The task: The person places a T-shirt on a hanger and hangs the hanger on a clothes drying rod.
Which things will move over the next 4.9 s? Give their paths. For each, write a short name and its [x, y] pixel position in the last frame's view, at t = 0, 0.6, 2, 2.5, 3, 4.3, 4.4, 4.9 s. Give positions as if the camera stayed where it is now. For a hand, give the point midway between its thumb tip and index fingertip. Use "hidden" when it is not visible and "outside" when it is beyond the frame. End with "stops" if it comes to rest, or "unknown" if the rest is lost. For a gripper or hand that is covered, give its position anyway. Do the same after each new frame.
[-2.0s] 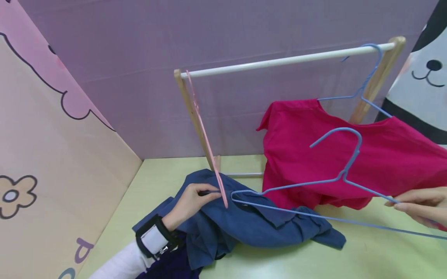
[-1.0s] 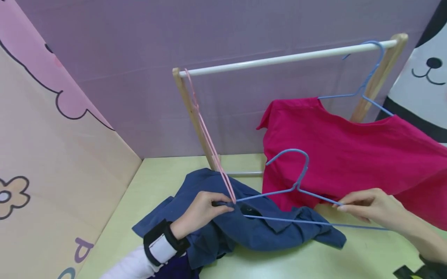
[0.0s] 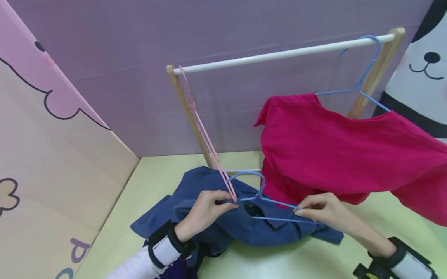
blue wire hanger: [259, 196] [256, 187] [238, 172] [234, 183] [251, 184] [299, 156] [304, 143] [335, 82]
slate blue T-shirt: [236, 219] [237, 218] [247, 213] [247, 215] [250, 218] [276, 209] [278, 202] [304, 162]
left hand: [239, 204] [235, 194] [221, 186] [217, 196] [230, 197] [217, 184] [213, 184] [205, 186]
right hand: [299, 212] [305, 199] [312, 198] [337, 190] [308, 187] [364, 185] [368, 176] [405, 124]

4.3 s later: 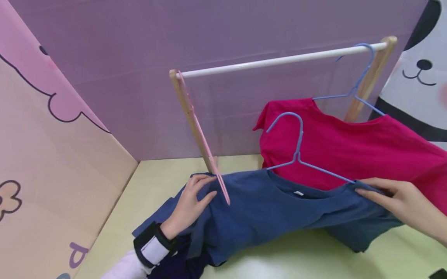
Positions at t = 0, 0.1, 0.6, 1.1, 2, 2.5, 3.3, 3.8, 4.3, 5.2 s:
blue wire hanger: [298, 158] [303, 145] [331, 87] [339, 77] [326, 96] stops
slate blue T-shirt: [276, 209] [278, 203] [305, 162] [315, 159] [315, 170] [332, 164] stops
dark purple T-shirt: [182, 265] [182, 265] [182, 265] [182, 265] [206, 256] [210, 253] [215, 220] [238, 212] [252, 202] [265, 221]
left hand: [218, 186] [214, 186] [205, 188] [201, 193] [199, 264] [202, 259] [211, 202] [227, 190] [233, 190] [249, 271]
right hand: [361, 187] [365, 178] [399, 128] [400, 118] [376, 135] [385, 139] [363, 162] [278, 198] [277, 170] [291, 166]

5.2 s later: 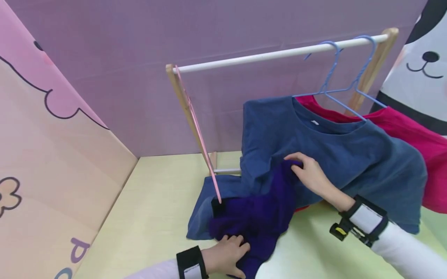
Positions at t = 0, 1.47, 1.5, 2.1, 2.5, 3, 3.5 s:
dark purple T-shirt: [260, 217] [258, 214] [258, 214] [250, 209] [243, 206] [233, 211] hidden
left hand: [247, 266] [226, 209] [225, 207] [212, 191] [207, 182] [210, 183] unknown
right hand: [290, 161] [290, 225] [292, 222] [287, 188] [254, 172] [205, 164] unknown

